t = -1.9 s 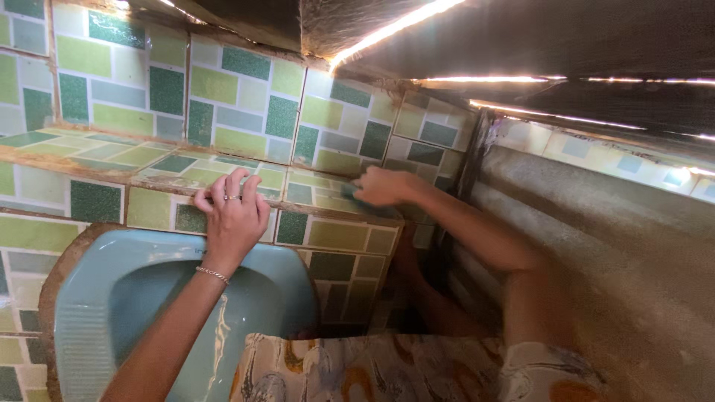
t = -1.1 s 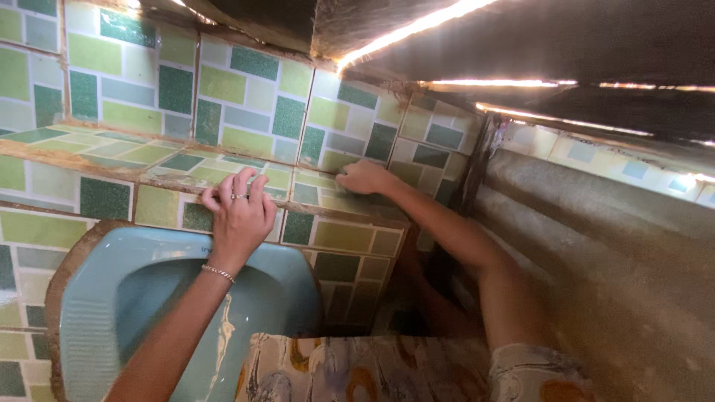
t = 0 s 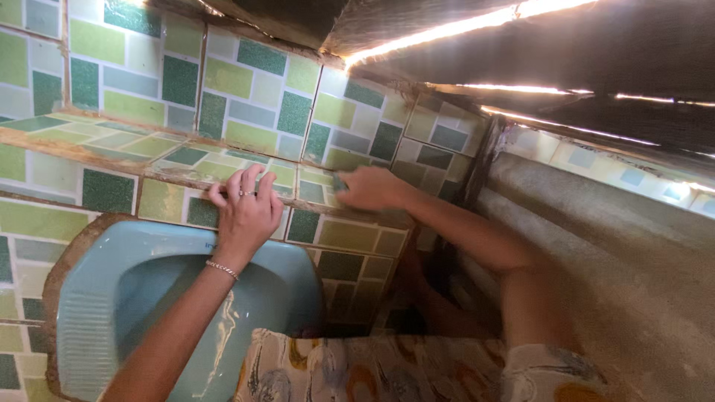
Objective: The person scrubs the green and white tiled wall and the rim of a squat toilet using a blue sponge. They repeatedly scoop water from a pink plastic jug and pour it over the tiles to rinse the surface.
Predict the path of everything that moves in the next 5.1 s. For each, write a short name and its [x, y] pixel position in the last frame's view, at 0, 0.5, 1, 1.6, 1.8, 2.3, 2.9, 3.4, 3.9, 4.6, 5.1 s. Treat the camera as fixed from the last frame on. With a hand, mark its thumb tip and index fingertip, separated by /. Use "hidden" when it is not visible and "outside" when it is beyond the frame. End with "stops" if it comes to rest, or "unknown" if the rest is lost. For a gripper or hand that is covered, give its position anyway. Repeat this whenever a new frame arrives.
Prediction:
blue scrub brush: [341, 185] [345, 189] [329, 185] [311, 173] [306, 176] [376, 183] [383, 191] [335, 182] [299, 169] [278, 178] [438, 148]
left hand: [273, 193]/[271, 175] [273, 191]/[271, 173] [271, 191]/[268, 172] [274, 191]/[271, 172] [275, 190]/[273, 172] [272, 187]/[271, 169] [270, 189]/[269, 171] [267, 185]/[264, 167] [265, 183]/[262, 164] [267, 186]/[261, 165] [270, 186]/[267, 167]
right hand: [343, 194]/[345, 184] [348, 199]/[347, 179] [330, 194]/[332, 179] [307, 179]/[317, 169] [304, 192]/[303, 171] [373, 183]/[369, 172] [377, 182]/[376, 178] [334, 174]/[327, 164] [319, 182]/[308, 168] [301, 187]/[273, 162] [432, 163]/[437, 135]

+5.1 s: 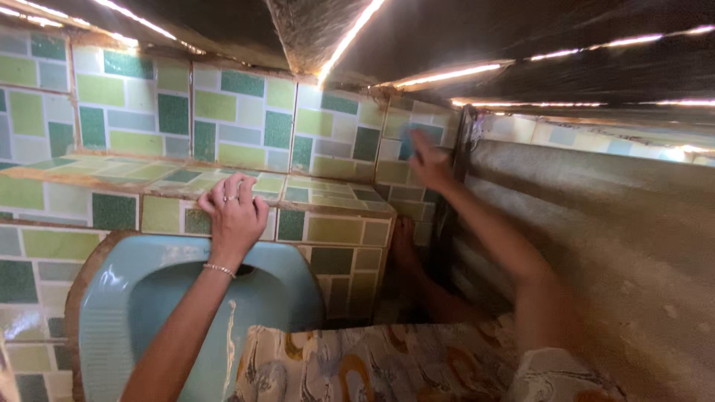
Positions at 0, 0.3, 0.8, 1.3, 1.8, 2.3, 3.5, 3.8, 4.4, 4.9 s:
blue scrub brush: [416, 144] [417, 120] [426, 126] [364, 110] [407, 109] [396, 115] [380, 158] [383, 119] [373, 133] [350, 146]
left hand: [258, 198]/[252, 181] [257, 195]/[254, 179] [279, 190]/[274, 171] [278, 194]/[271, 173] [280, 193]/[271, 175] [278, 191]/[270, 174] [279, 185]/[270, 170] stops
right hand: [413, 159]/[412, 132] [402, 147]/[417, 114] [406, 146]/[425, 113] [363, 143]/[367, 109] [386, 125]/[409, 100] [387, 139]/[396, 107] [380, 176]/[376, 153] [384, 142]/[376, 116] [380, 155]/[362, 134] [371, 149]/[341, 143]

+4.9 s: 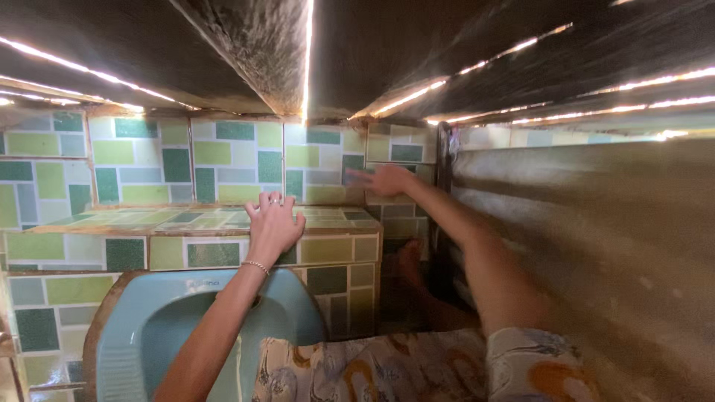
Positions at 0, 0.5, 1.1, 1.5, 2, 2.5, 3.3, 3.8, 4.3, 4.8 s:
blue scrub brush: [356, 179] [360, 191] [346, 187] [335, 181] [166, 324] outside outside outside [83, 340] [260, 273]
pink plastic water dipper: hidden hidden hidden hidden outside outside outside outside outside [29, 401]
left hand: [299, 214]/[290, 202] [298, 217]/[288, 205] [297, 213]/[287, 199] [284, 219]/[286, 207] outside outside outside outside outside/[34, 386] [96, 382]/[79, 347]
right hand: [375, 179]/[348, 176] [374, 203]/[353, 191] [366, 205]/[341, 191] [343, 177]/[325, 171] [186, 315]/[162, 312] outside outside outside [110, 315]/[101, 341] [285, 261]/[265, 273]

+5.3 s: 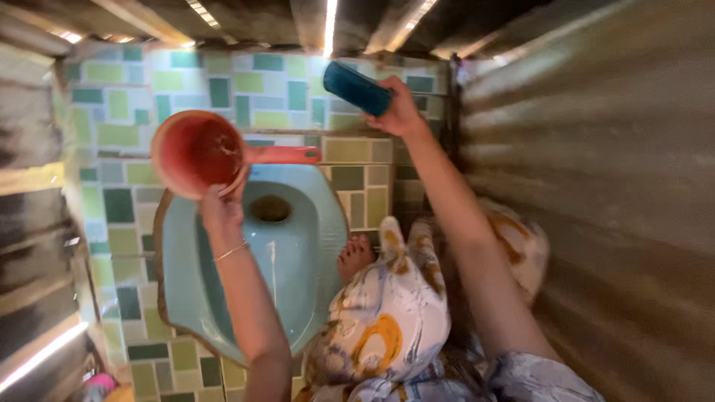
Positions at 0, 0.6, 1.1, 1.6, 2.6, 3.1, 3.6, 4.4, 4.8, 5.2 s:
blue scrub brush: [356, 89] [421, 104] [436, 101] [410, 112] [382, 97] [416, 79] [443, 69] [408, 84] [397, 146] [398, 167]
pink plastic water dipper: [201, 156] [223, 146] [242, 154] [218, 169] stops
left hand: [224, 184]/[210, 165] [229, 177]/[232, 165] [250, 182]/[231, 173] [411, 120]/[410, 107] [387, 121]/[384, 108] [387, 122]/[383, 110] [388, 123]/[385, 109] [392, 120]/[390, 109] stops
right hand: [383, 82]/[363, 93] [442, 106]/[424, 110] [453, 95]/[440, 104] [409, 130]/[412, 105] [399, 123]/[383, 106] [404, 101]/[417, 72] [430, 89]/[442, 65] [408, 113]/[407, 88] [403, 170]/[396, 147] [400, 187]/[399, 162]

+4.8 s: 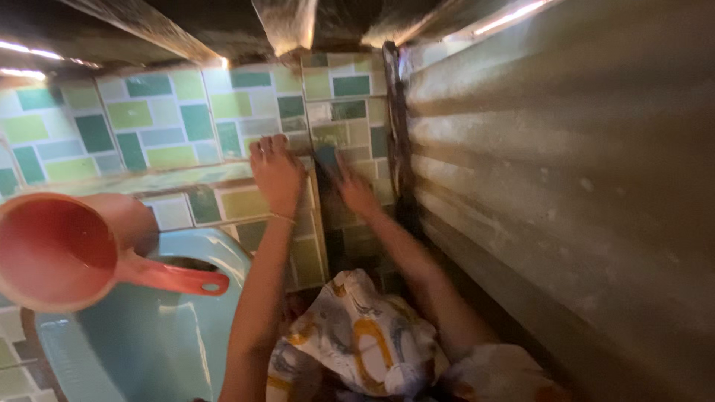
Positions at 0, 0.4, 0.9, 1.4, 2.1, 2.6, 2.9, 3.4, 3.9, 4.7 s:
blue scrub brush: [330, 161] [332, 187] [358, 117] [358, 113] [364, 105] [374, 149] [377, 111] [381, 107] [367, 191] [381, 176]
right hand: [342, 186]/[326, 164] [339, 207]/[330, 183] [353, 154]/[356, 125] [348, 147]/[354, 117] [351, 135]/[361, 108] [356, 169]/[371, 146] [367, 144]/[374, 116] [362, 136]/[376, 111] [360, 212]/[363, 189] [363, 195]/[377, 172]

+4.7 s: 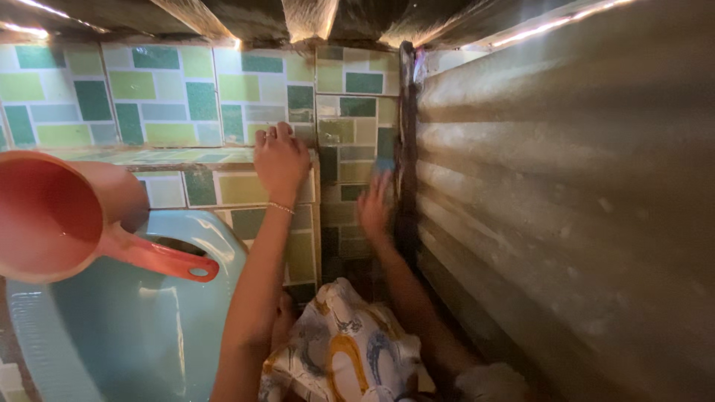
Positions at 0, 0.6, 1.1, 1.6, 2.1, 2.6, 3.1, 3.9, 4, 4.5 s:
blue scrub brush: [383, 174] [338, 190] [333, 112] [347, 110] [376, 147] [345, 141] [344, 137] [281, 114] [201, 116] [209, 160]
left hand: [294, 137]/[288, 132] [296, 138]/[289, 133] [293, 139]/[285, 134] [291, 137]/[281, 133] [292, 137]/[284, 131] [296, 143]/[288, 135] [322, 137]/[315, 127] [49, 267]/[24, 256] [20, 293]/outside [28, 291]/[19, 277]
right hand: [363, 192]/[379, 170] [347, 208]/[339, 182] [337, 147]/[331, 119] [345, 140]/[345, 110] [356, 167]/[373, 143] [348, 171]/[344, 143] [341, 164]/[339, 137] [299, 121]/[295, 119] [228, 126]/[218, 113] [67, 217]/[75, 199]

